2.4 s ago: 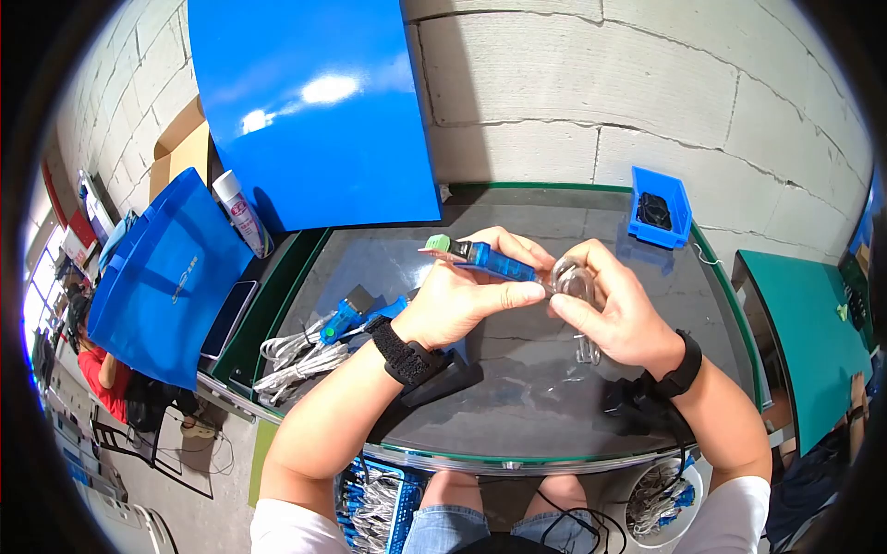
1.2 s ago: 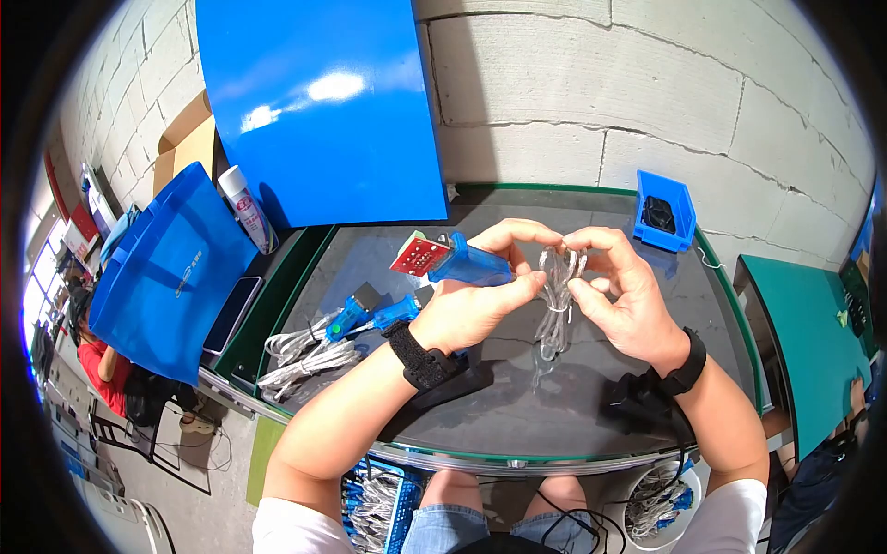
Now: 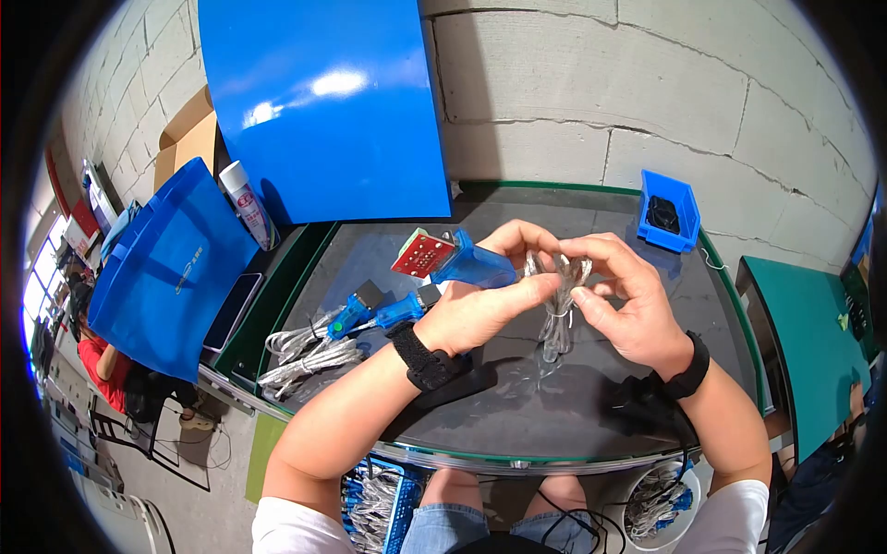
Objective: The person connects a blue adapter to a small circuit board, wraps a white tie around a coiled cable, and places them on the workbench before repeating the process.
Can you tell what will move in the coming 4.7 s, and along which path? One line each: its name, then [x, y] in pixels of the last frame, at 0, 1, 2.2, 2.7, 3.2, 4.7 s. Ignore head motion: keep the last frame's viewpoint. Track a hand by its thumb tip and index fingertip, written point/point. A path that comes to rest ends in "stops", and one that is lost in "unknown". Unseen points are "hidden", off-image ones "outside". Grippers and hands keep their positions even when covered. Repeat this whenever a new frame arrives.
coiled silver cable with blue adapter and red circuit board: [557, 295] [548, 294] [549, 295] [547, 299] [545, 298] [520, 269]
left hand: [559, 283]/[551, 252] [548, 266]/[542, 247] [547, 267]/[546, 249] [567, 275]/[548, 247] [546, 264]/[546, 241] [544, 285]/[540, 264]
right hand: [574, 294]/[566, 253] [561, 303]/[573, 258] [559, 305]/[567, 245] [559, 293]/[557, 239] [569, 291]/[561, 245] [571, 298]/[573, 289]

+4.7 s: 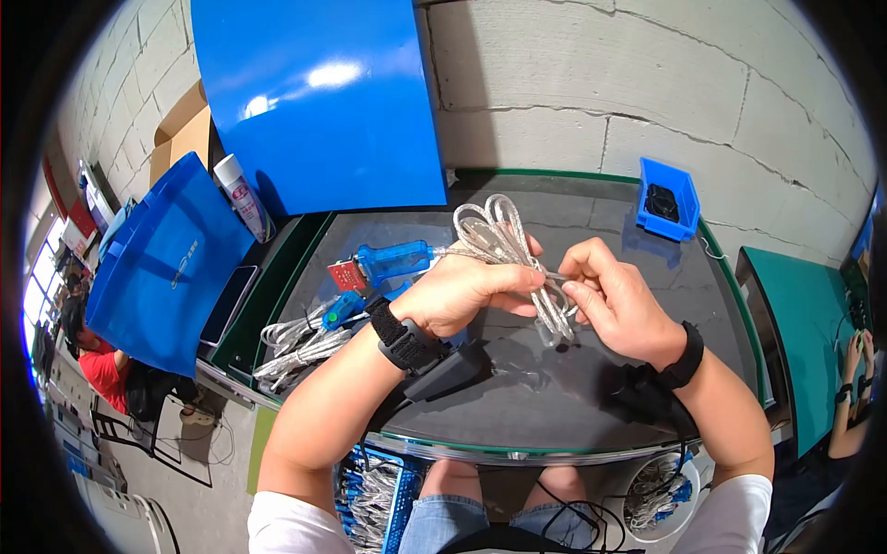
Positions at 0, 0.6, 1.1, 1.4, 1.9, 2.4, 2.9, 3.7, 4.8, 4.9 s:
coiled silver cable with blue adapter and red circuit board: [516, 256] [506, 249] [506, 247] [506, 251] [497, 247] [499, 250] [525, 264] [543, 267] [806, 467] [786, 477]
left hand: [540, 272]/[537, 251] [525, 242]/[521, 241] [532, 249]/[524, 238] [547, 277]/[532, 248] [540, 262]/[519, 244] [544, 266]/[521, 252] [554, 302]/[544, 267] [569, 282]/[568, 238] [538, 295]/[536, 269] [539, 296]/[536, 271]
right hand: [568, 286]/[571, 276] [578, 281]/[568, 274] [573, 284]/[559, 280] [569, 282]/[564, 279] [558, 303]/[561, 272] [559, 312]/[559, 277] [565, 307]/[549, 285] [554, 322]/[542, 284] [812, 463]/[811, 451] [787, 477]/[785, 471]

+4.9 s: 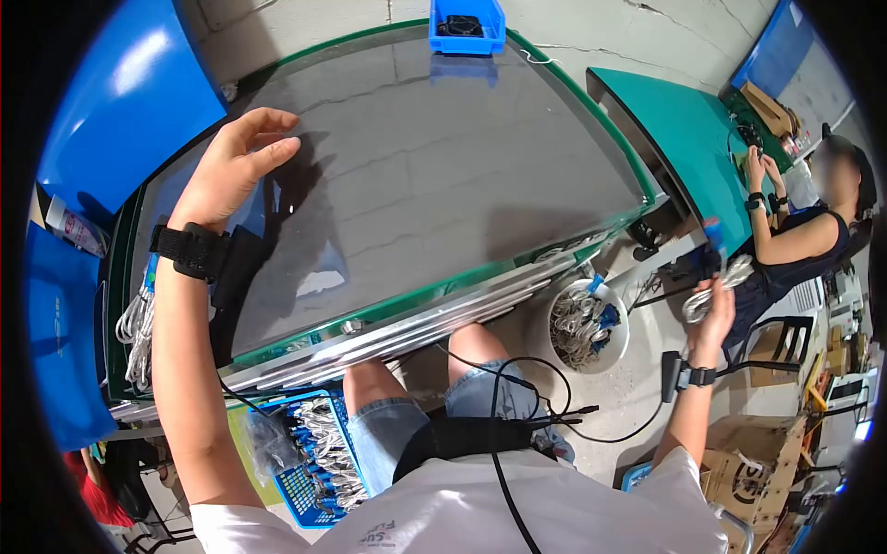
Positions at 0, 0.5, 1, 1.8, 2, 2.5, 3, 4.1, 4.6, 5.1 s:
coiled silver cable with blue adapter and red circuit board: [718, 281] [637, 335] hidden hidden hidden hidden hidden hidden hidden hidden
coiled silver cable with blue adapter and green sticker: [140, 357] hidden hidden [139, 314] [139, 314] [126, 272] [222, 50] [280, 93] [278, 87] [290, 91]
small red circuit board with green terminal block: hidden hidden hidden [139, 249] [143, 249] [133, 251] outside [250, 103] [239, 84] [245, 87]
left hand: [295, 144]/[297, 125] [295, 139]/[295, 134] [292, 144]/[295, 138] [153, 278]/[139, 241] [147, 271]/[142, 251] [144, 278]/[144, 252] [272, 44]/[280, 33] [280, 135]/[279, 90] [238, 84]/[253, 105] unknown
right hand: [719, 281]/[713, 275] [627, 337]/[629, 340] [601, 348]/[598, 344] [688, 236]/[685, 215] [680, 242]/[674, 227] [640, 197]/[627, 185] [276, 56]/[282, 41] [330, 131]/[320, 98] [324, 91]/[311, 118] [323, 80]/[308, 116]

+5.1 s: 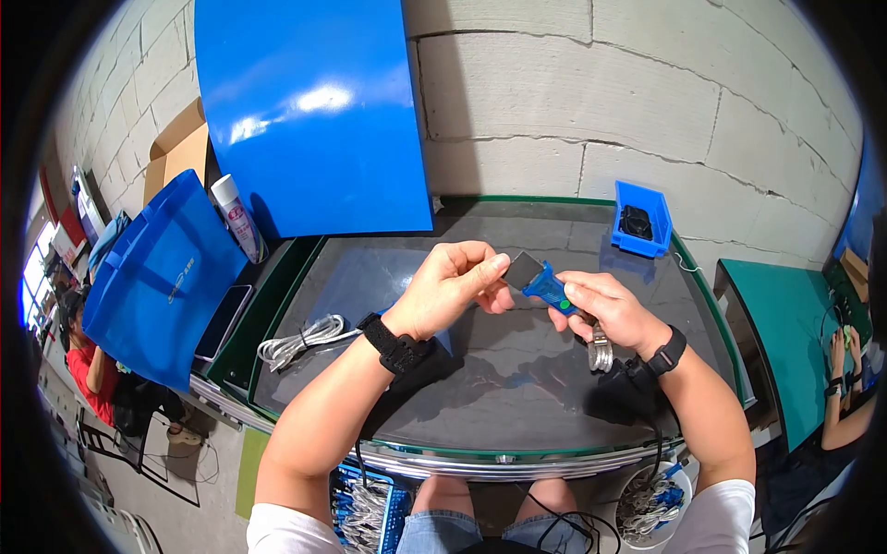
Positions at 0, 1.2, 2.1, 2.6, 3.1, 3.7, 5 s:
coiled silver cable with blue adapter and green sticker: [568, 306] [561, 311] [562, 292] [562, 282] [558, 291] [553, 298] [546, 305]
small red circuit board with green terminal block: [521, 270] [541, 316] [511, 281] [490, 267] [507, 281] [514, 290] [513, 290]
right hand: [567, 284]/[543, 300] [547, 329]/[534, 299] [550, 305]/[540, 275] [562, 299]/[553, 268] [557, 307]/[546, 278] [552, 315]/[538, 280] [549, 323]/[535, 287]

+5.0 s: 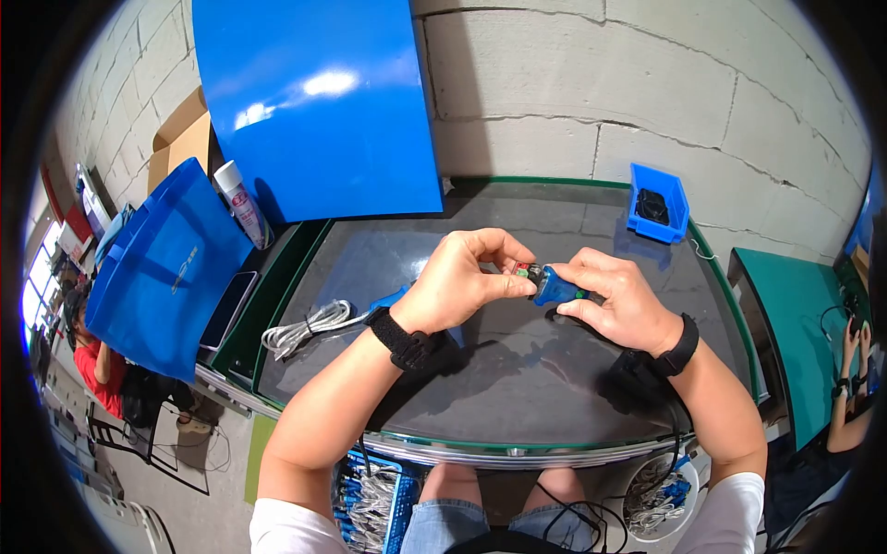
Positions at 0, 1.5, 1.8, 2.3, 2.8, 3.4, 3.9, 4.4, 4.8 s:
coiled silver cable with blue adapter and green sticker: [563, 291] [558, 292] [545, 301] [548, 291] [560, 290] [559, 290] [560, 295] [559, 295] [567, 289]
small red circuit board with green terminal block: [528, 274] [489, 230] [494, 231] [496, 217] [519, 209] [530, 202] [528, 206] [532, 200] [536, 196]
left hand: [532, 291]/[529, 265] [524, 253]/[514, 236] [530, 255]/[517, 234] [547, 286]/[536, 273] [542, 298]/[542, 273] [542, 297]/[539, 275] [547, 300]/[544, 274] stops
right hand: [566, 310]/[551, 271] [561, 296]/[543, 284] [552, 307]/[538, 301] [557, 290]/[546, 270] [573, 285]/[556, 229] [562, 285]/[549, 259] [562, 287]/[544, 264] [565, 279]/[543, 258] [559, 289]/[547, 265]

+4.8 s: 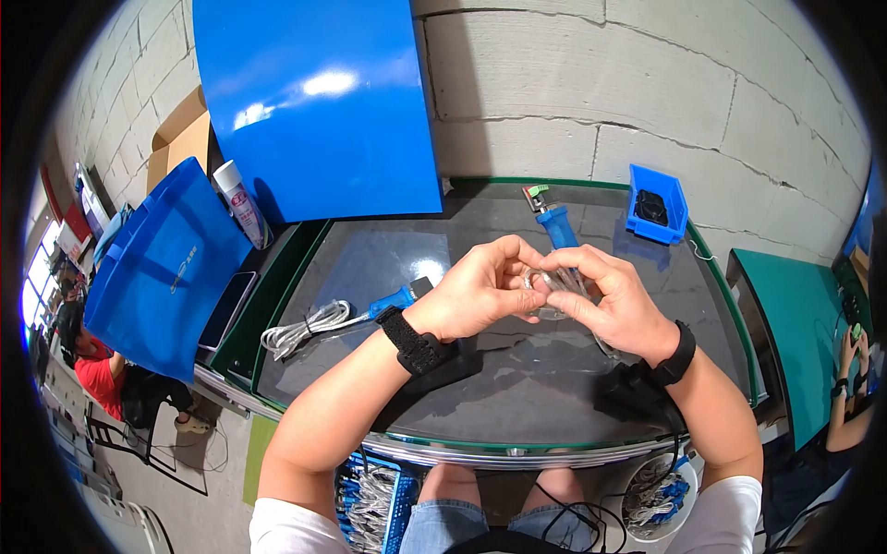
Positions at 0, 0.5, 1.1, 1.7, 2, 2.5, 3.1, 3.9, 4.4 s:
coiled silver cable with blue adapter and green sticker: [567, 289] [563, 309] [550, 304] [545, 304] [542, 301] [543, 265] [513, 239] [500, 241] [501, 247]
small red circuit board with green terminal block: [536, 197] [509, 215] hidden hidden hidden hidden hidden hidden hidden
left hand: [548, 296]/[546, 271] [539, 266]/[520, 276] [520, 267]/[524, 245] [539, 279]/[537, 276] [528, 263]/[530, 271] [513, 231]/[507, 220] [529, 258]/[532, 250] [533, 256]/[528, 256] [534, 259]/[525, 265]
right hand: [559, 289]/[547, 265] [560, 296]/[552, 252] [557, 298]/[560, 290] [550, 324]/[552, 306] [556, 317]/[550, 299] [576, 266]/[562, 268] [554, 291]/[541, 248] [550, 304]/[544, 277] [552, 305]/[553, 288]

